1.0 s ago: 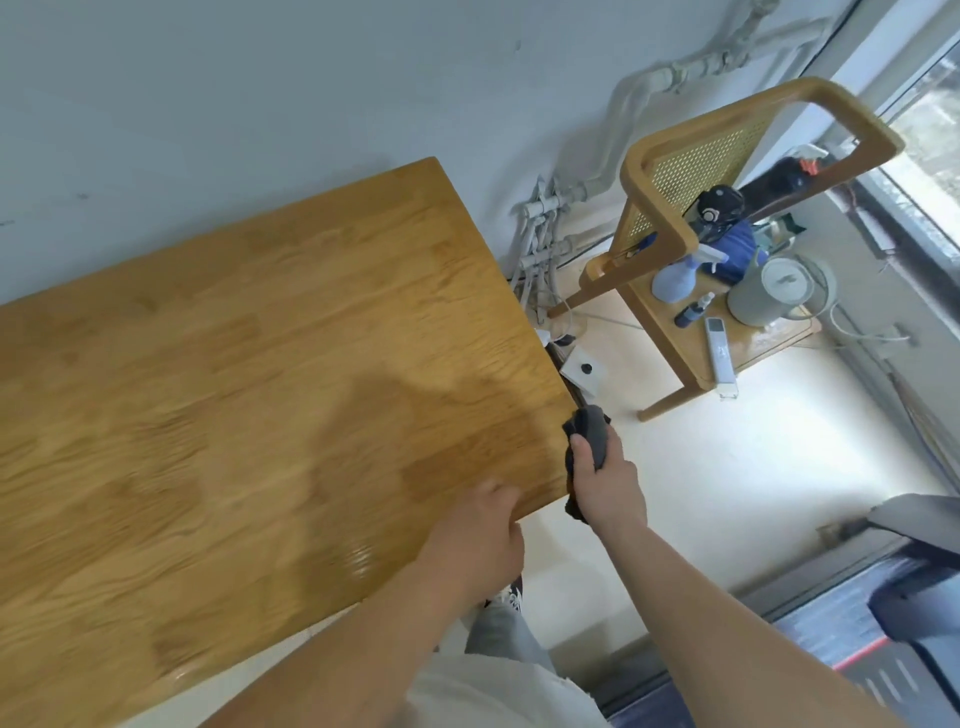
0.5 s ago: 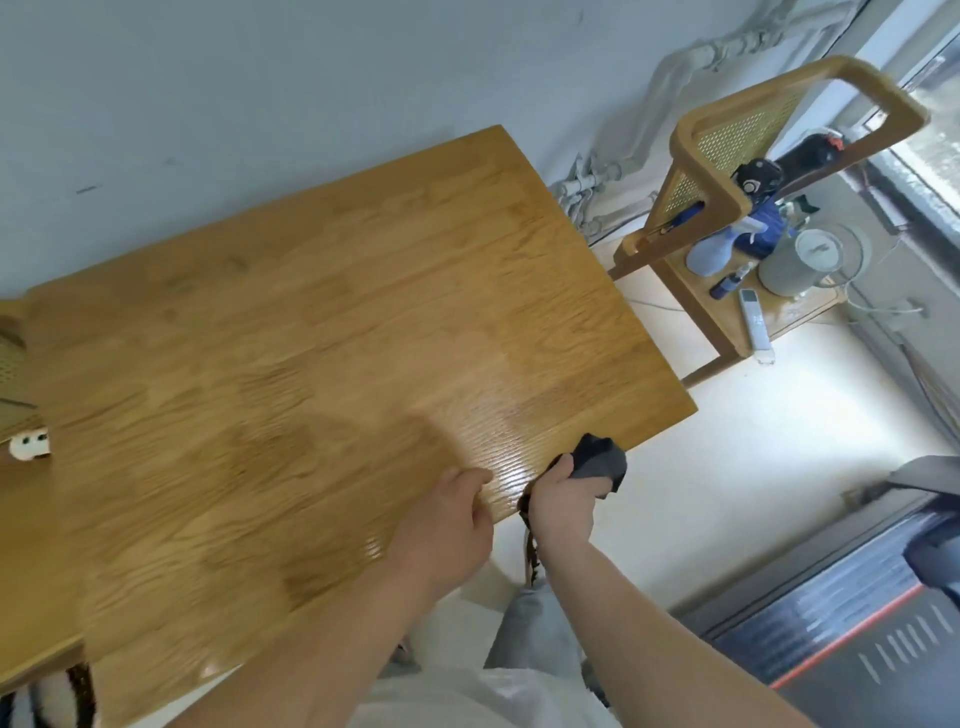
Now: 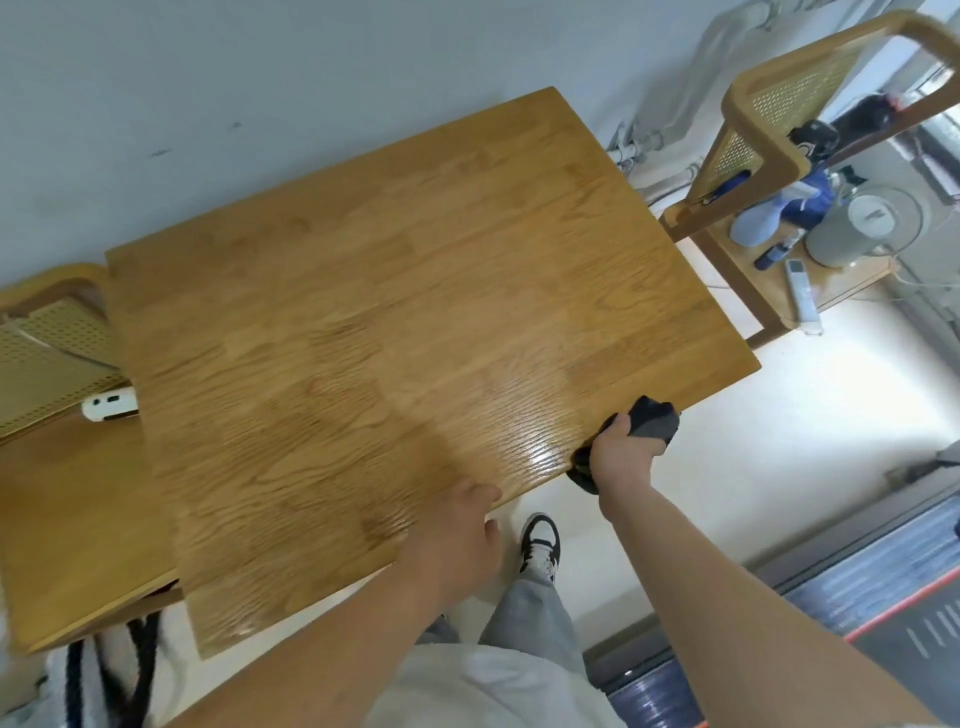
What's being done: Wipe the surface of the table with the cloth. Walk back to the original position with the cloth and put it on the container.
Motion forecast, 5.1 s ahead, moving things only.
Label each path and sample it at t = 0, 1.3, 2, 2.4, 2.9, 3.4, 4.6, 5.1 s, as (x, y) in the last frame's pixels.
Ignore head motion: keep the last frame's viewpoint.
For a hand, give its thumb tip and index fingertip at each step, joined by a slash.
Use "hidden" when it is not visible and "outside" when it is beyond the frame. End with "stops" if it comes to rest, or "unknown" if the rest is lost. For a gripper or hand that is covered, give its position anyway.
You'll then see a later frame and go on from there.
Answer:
dark gray cloth: (636, 431) (309, 609) (184, 640) (143, 611) outside outside outside hidden
left hand: (493, 516)/(500, 489) (301, 604)/(321, 604) (176, 626)/(194, 621) (163, 622)/(171, 619) outside outside unknown
right hand: (624, 420)/(649, 441) (310, 571)/(337, 625) (238, 570)/(259, 611) (242, 563)/(261, 592) outside outside outside unknown

